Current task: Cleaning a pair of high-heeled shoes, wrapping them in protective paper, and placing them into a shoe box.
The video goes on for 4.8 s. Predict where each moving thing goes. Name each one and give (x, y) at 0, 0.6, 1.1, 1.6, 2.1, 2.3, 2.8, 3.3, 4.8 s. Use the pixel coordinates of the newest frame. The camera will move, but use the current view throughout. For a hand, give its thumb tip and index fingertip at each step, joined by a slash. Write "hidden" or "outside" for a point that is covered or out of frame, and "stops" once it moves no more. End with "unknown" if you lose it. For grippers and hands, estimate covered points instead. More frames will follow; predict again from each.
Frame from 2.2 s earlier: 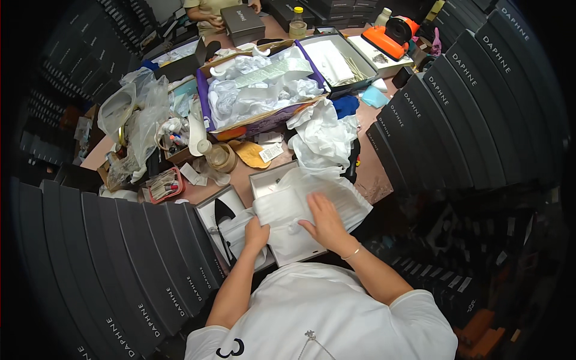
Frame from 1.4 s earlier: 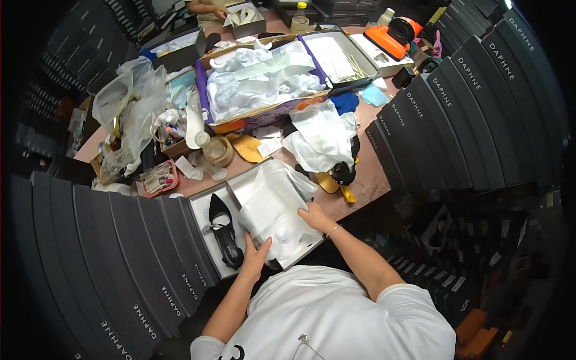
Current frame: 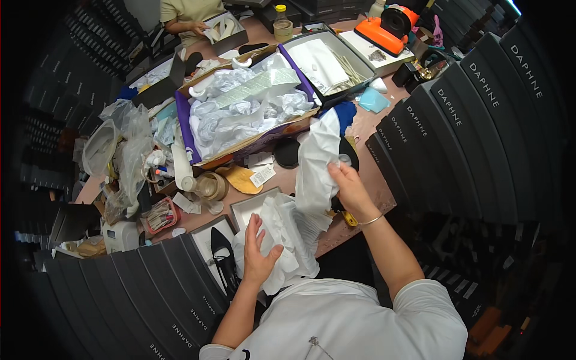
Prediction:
white protective paper sheet: (318, 166) (251, 236) (271, 244) (253, 208) (254, 220) (277, 240) (267, 241) stops
long translucent paper strip: (256, 86) (256, 86) (256, 86) (256, 86) (256, 86) (256, 86) (256, 86) (256, 86) (242, 98)
left hand: (283, 244)/(254, 215) (239, 231)/(235, 227) (275, 252)/(271, 249) (224, 205)/(225, 193) (223, 211)/(222, 208) (252, 241)/(254, 240) (250, 170)/(253, 159) (259, 138)/(253, 142) (209, 122)/(211, 119)
right hand: (332, 164)/(319, 165) (318, 206)/(319, 214) (307, 134)/(308, 131) (271, 185)/(268, 187) (278, 200)/(276, 195) (294, 150)/(292, 141) (283, 99)/(282, 101) (278, 134)/(276, 125) (283, 108)/(283, 95)

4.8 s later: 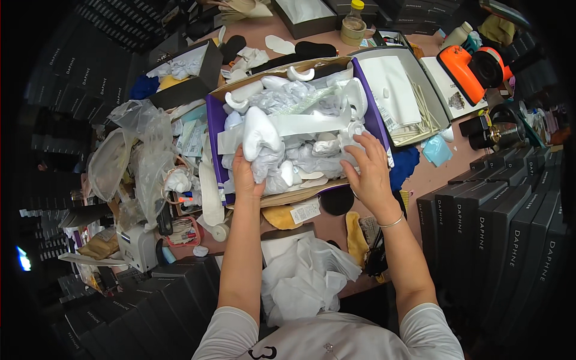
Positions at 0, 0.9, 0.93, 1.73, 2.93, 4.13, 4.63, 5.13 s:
black pointed high-heeled shoe: (375, 247) (375, 247) (375, 247) (375, 247) (312, 327) (298, 292) (295, 297) (310, 303)
crumpled white paper stuffing: hidden hidden hidden (274, 165) (305, 299) (298, 270) (293, 278) hidden
long translucent paper strip: (295, 124) (315, 157) stops
left hand: (249, 147)/(250, 140) (300, 179)/(300, 167) (301, 179)/(300, 166) (292, 168)/(287, 155) (294, 293)/(320, 289) (298, 277)/(312, 277) (274, 280)/(305, 279) (287, 285)/(315, 283)
right hand: (348, 160)/(352, 145) (351, 140)/(364, 117) (348, 135)/(360, 110) (386, 247)/(402, 228) (310, 302)/(302, 301) (347, 181)/(338, 171) (313, 211)/(313, 204) (303, 283)/(302, 280)

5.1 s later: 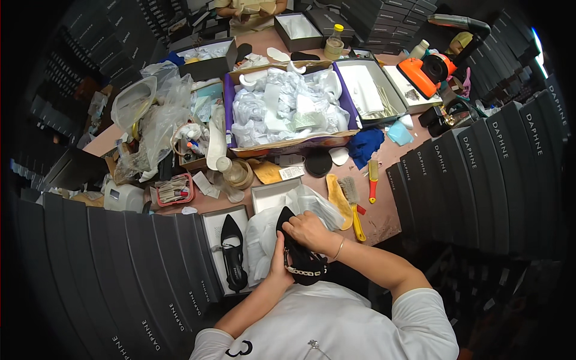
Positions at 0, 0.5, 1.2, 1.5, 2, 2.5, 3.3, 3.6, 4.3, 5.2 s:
black pointed high-heeled shoe: (299, 248) (290, 238) (288, 235) (287, 238) (287, 231) stops
left hand: (276, 230)/(302, 233) (265, 224)/(298, 229) (231, 252)/(225, 244) (243, 271)/(236, 263) (240, 259)/(238, 258) (235, 242)/(234, 240) (238, 273)/(244, 265) (242, 270)/(249, 275) (223, 284)/(220, 276) (238, 288)/(235, 284)
right hand: (291, 231)/(290, 227) (315, 151)/(315, 141) (290, 224)/(288, 197) (287, 235)/(284, 211) (258, 258)/(251, 244) (259, 267)/(254, 257) (248, 275)/(243, 268) (253, 286)/(252, 275) (260, 279)/(256, 273) (243, 287)/(247, 282)

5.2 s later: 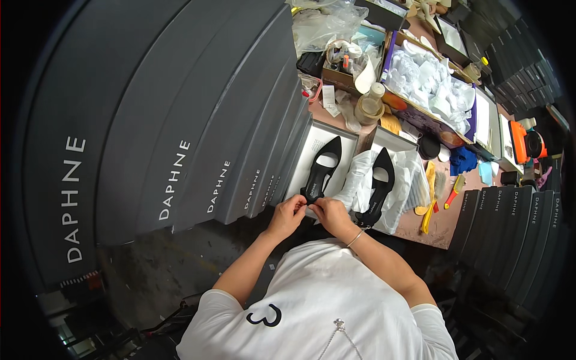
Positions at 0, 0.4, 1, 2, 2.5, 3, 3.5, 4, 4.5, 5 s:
small pink-handled snips: hidden hidden hidden hidden hidden hidden hidden (425, 230) (384, 245) (382, 238)
left hand: (304, 207)/(303, 201) (300, 197)/(301, 195) (297, 183)/(297, 180) (355, 225)/(356, 215) (361, 224)/(365, 212) (353, 226)/(350, 221) (349, 229)/(346, 227) (354, 229)/(358, 231) (375, 230)/(381, 224) (375, 230)/(381, 222)
right hand: (310, 208)/(316, 206) (318, 215)/(324, 208) (343, 204)/(345, 199) (367, 234)/(374, 227) (387, 223)/(391, 224) (449, 197)/(448, 194) (452, 187)/(452, 183) (431, 226)/(425, 229) (381, 250)/(385, 243) (378, 242)/(385, 236)

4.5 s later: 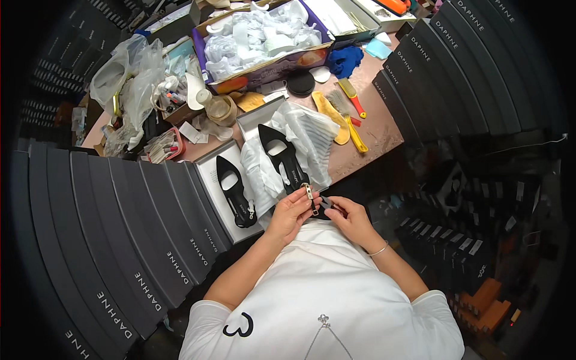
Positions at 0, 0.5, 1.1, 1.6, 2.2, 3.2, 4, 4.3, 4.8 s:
small pink-handled snips: (328, 203) (321, 200) (314, 196) (313, 207) (279, 195) (263, 219) (275, 223) stops
small white strap wrapper: (250, 209) (250, 209) (250, 209) (250, 209) (256, 224) (250, 236) (270, 225) stops
left hand: (309, 199)/(311, 188) (309, 198)/(310, 186) (311, 200)/(312, 192) (299, 207)/(300, 203) (260, 227)/(264, 225) (249, 235)/(260, 222) (283, 232)/(277, 215) stops
right hand: (327, 210)/(328, 200) (320, 206)/(323, 195) (317, 201)/(320, 190) (304, 218)/(303, 213) (280, 203)/(274, 192) (266, 224)/(266, 214) (281, 227)/(279, 214) (279, 225)/(277, 213) (276, 225)/(275, 213)

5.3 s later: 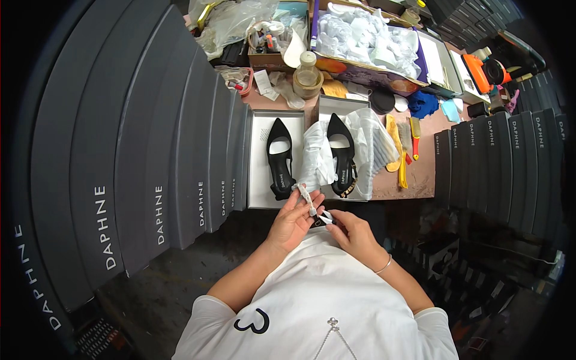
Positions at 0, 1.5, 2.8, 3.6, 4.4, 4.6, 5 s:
small pink-handled snips: (326, 218) (336, 198) (306, 172) (424, 149) stops
small white strap wrapper: (306, 197) (307, 204) (270, 237) (380, 212) hidden hidden hidden
left hand: (307, 204)/(306, 185) (305, 208)/(305, 194) (256, 250)/(257, 248) (381, 198)/(379, 193) (284, 206)/(275, 201) (292, 208)/(292, 207) (292, 203)/(304, 198)
right hand: (329, 227)/(332, 211) (327, 204)/(332, 191) (302, 175)/(304, 169) (386, 215)/(385, 206) (303, 189)/(301, 180) (302, 192)/(302, 187) (326, 223)/(325, 223)

